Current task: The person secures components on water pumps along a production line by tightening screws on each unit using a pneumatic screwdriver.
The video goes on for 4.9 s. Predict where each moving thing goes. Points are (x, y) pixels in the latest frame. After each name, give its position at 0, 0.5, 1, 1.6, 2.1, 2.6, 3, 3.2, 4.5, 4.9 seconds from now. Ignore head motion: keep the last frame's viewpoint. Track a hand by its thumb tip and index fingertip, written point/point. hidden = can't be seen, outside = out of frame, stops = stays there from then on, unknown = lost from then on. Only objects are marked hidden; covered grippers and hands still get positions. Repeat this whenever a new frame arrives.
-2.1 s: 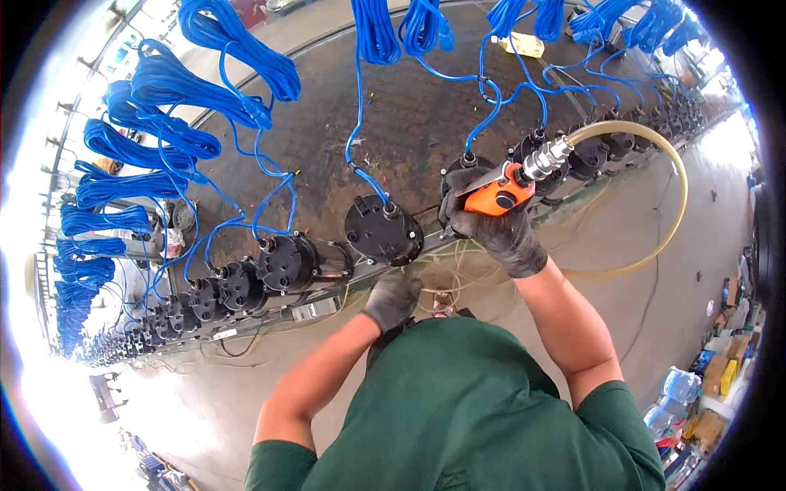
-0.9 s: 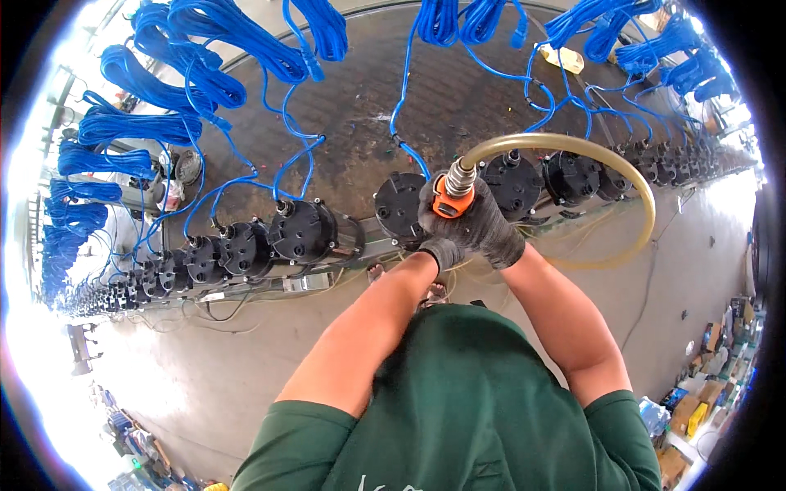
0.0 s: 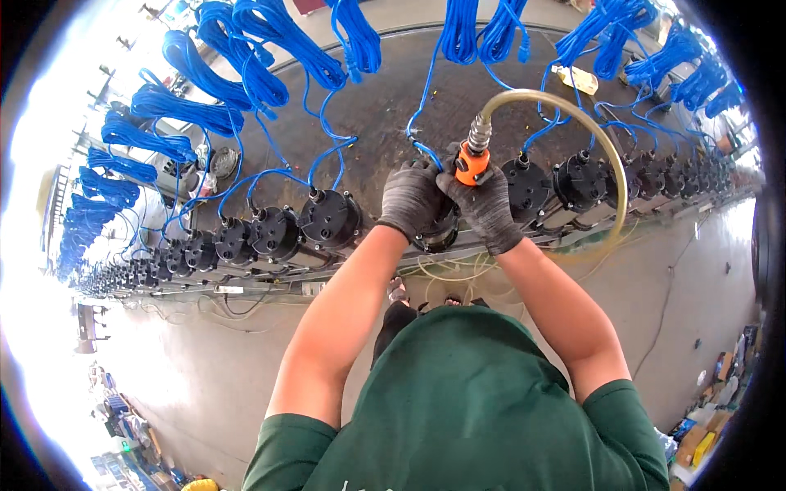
orange pneumatic screwdriver with hose: (472, 164) (466, 152) (479, 132) (432, 147) (440, 148) (459, 146) (460, 141) (456, 143) (455, 147) (444, 143)
black-capped steel water pump: (432, 214) (432, 209) (431, 215) (432, 218) (433, 215) (465, 214) stops
left hand: (442, 190)/(439, 174) (431, 177)/(431, 167) (432, 172)/(423, 170) (413, 166)/(419, 164) (418, 167)/(422, 165) (487, 152)/(447, 98) (475, 156)/(476, 116) (476, 159)/(474, 118) (473, 160)/(464, 128) (461, 149)/(449, 125)
right hand: (438, 183)/(448, 162) (439, 179)/(444, 150) (447, 153)/(451, 130) (424, 169)/(423, 149) (429, 175)/(423, 145) (446, 157)/(437, 136) (432, 170)/(435, 129) (429, 172)/(432, 133) (435, 161)/(429, 132) (446, 145)/(426, 131)

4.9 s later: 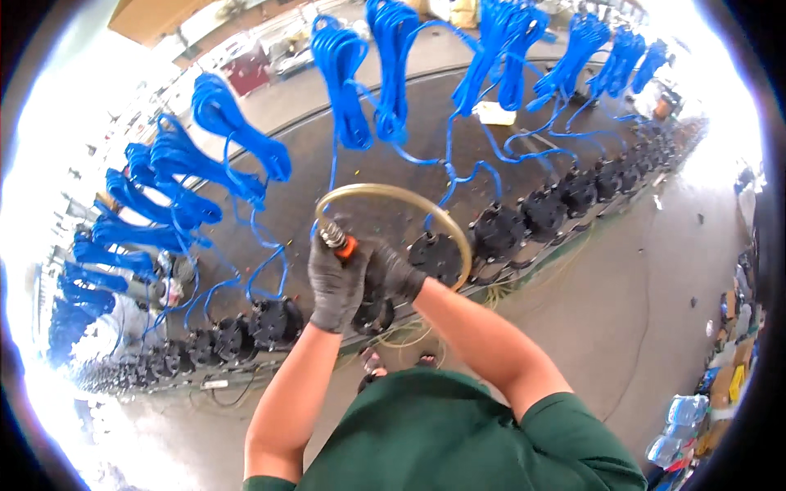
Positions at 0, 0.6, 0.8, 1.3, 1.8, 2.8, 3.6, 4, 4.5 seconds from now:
orange pneumatic screwdriver with hose: (345, 248) (358, 243) (358, 247) (358, 246) (361, 246) (455, 228) stops
black-capped steel water pump: (372, 309) (362, 302) (363, 303) (363, 303) (363, 303) (340, 285) (329, 277) (330, 281) (357, 304)
left hand: (360, 250)/(346, 231) (335, 270)/(337, 269) (335, 270)/(336, 271) (335, 271)/(335, 272) (334, 271)/(336, 274) (321, 247)/(325, 239) (303, 234)/(314, 228) (302, 238)/(313, 231) (345, 277)/(338, 270)
right hand: (346, 251)/(329, 240) (348, 269)/(343, 249) (347, 271)/(343, 250) (348, 273)/(342, 250) (348, 271)/(343, 247) (440, 239)/(428, 225) (445, 240)/(429, 223) (442, 239)/(429, 223) (439, 238)/(427, 225)

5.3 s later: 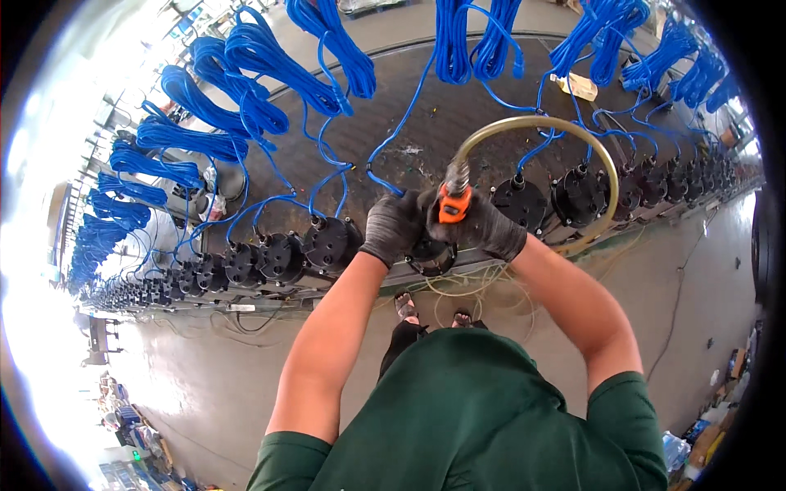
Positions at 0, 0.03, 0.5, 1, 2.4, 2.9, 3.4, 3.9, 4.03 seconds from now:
orange pneumatic screwdriver with hose: (453, 205) (447, 209) (445, 199) (441, 195) (437, 196) (426, 197) (445, 197) (443, 213) (451, 203)
black-capped steel water pump: (429, 245) (428, 248) (426, 244) (417, 231) stops
left hand: (421, 207)/(421, 198) (421, 207)/(422, 197) (418, 211)/(420, 196) (468, 195)/(426, 151) (452, 218)/(444, 173) (448, 203)/(434, 176) (447, 276)/(449, 263) (480, 263)/(484, 255) (482, 260)/(486, 253)
right hand: (437, 233)/(431, 207) (436, 242)/(425, 217) (425, 224)/(422, 202) (434, 198)/(419, 188) (432, 194)/(412, 180) (431, 189)/(407, 191) (428, 229)/(422, 202) (427, 245)/(422, 222) (429, 231)/(427, 208)

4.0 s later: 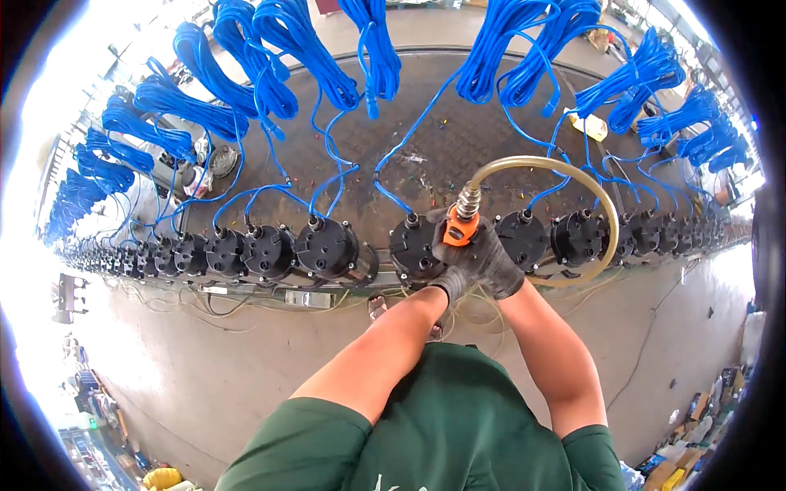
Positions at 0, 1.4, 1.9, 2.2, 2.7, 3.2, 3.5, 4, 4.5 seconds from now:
orange pneumatic screwdriver with hose: (461, 227) (459, 229) (462, 226) (457, 230) (452, 235) (553, 225) (549, 216) stops
black-capped steel water pump: (416, 248) (416, 248) (424, 265) (426, 267) (426, 268) (425, 241) (413, 225) (405, 214) (428, 225)
left hand: (470, 281)/(475, 274) (416, 252)/(412, 236) (424, 226)/(425, 201) (426, 227)/(426, 203) (425, 232)/(424, 206) (426, 191)/(426, 180) (414, 160)/(412, 155) (387, 151)/(387, 150) (412, 165)/(411, 160)
right hand: (434, 253)/(435, 228) (435, 254)/(431, 228) (434, 252)/(433, 225) (432, 255)/(430, 228) (429, 259)/(425, 231) (545, 223)/(528, 211) (553, 216)/(538, 207) (545, 219)/(533, 208) (550, 221)/(532, 206)

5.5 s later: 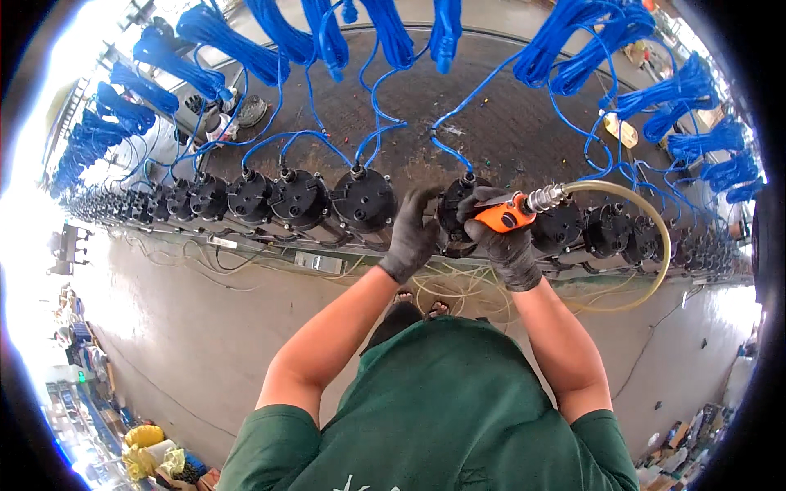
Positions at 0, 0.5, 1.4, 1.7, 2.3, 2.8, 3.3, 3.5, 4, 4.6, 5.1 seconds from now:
orange pneumatic screwdriver with hose: (506, 215) (496, 209) (480, 148) (483, 151) (491, 152) (634, 212) (639, 211) (639, 212) (639, 212) (637, 210) (631, 209)
black-capped steel water pump: (462, 215) (467, 209) (487, 217) (492, 219) (497, 218) (502, 224) stops
black-capped steel water pump: (365, 203) (365, 203) (365, 203) (365, 203) (365, 203) (365, 203) (450, 202) (426, 189) (417, 184) (448, 215) (445, 224)
left hand: (437, 217)/(440, 192) (464, 245)/(446, 192) (467, 244)/(458, 200) (466, 244)/(458, 199) (464, 246)/(457, 196) (450, 218)/(437, 182) (463, 167)/(458, 149) (429, 139)/(433, 134) (414, 128)/(421, 127) (462, 183)/(461, 175) (452, 188)/(446, 179)
right hand: (470, 229)/(479, 193) (455, 228)/(459, 214) (444, 160)/(462, 140) (445, 164)/(453, 148) (462, 156)/(475, 136) (633, 198)/(621, 196) (642, 205)/(629, 196) (643, 207)/(629, 194) (643, 205)/(630, 195) (642, 203)/(630, 201) (633, 201)/(622, 197)

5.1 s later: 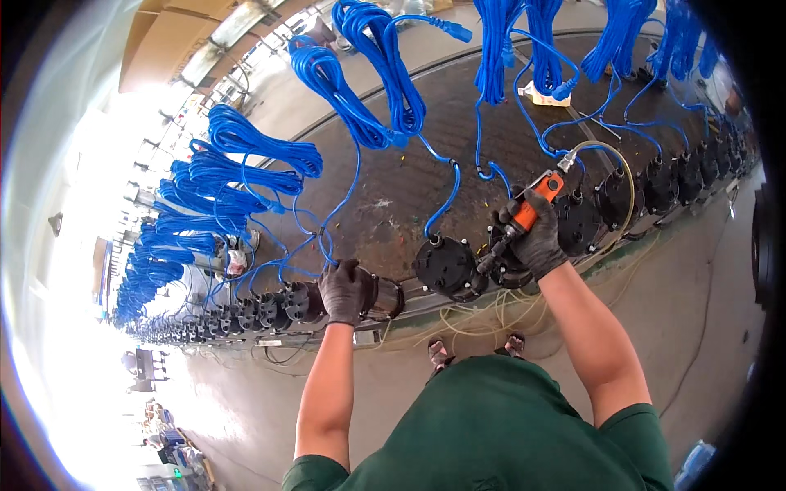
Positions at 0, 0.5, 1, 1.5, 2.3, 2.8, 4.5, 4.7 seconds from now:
orange pneumatic screwdriver with hose: (536, 203) (536, 202) (537, 197) (536, 199) (538, 214) (509, 255) (483, 256) (500, 265)
black-capped steel water pump: (448, 268) (448, 268) (448, 268) (448, 268) (448, 268) (448, 268) (448, 268) (474, 268)
left hand: (358, 270)/(354, 263) (359, 270)/(355, 266) (356, 258)/(354, 254) (356, 264)/(349, 254) (489, 318)/(499, 314) (515, 299)/(521, 296) (448, 277)/(454, 271) (449, 254)/(460, 250)
right hand: (530, 193)/(521, 194) (533, 191)/(522, 194) (530, 190)/(521, 191) (531, 189)/(520, 190) (520, 220)/(511, 200) (475, 267)/(481, 244) (457, 272)/(463, 257) (470, 278)/(473, 257)

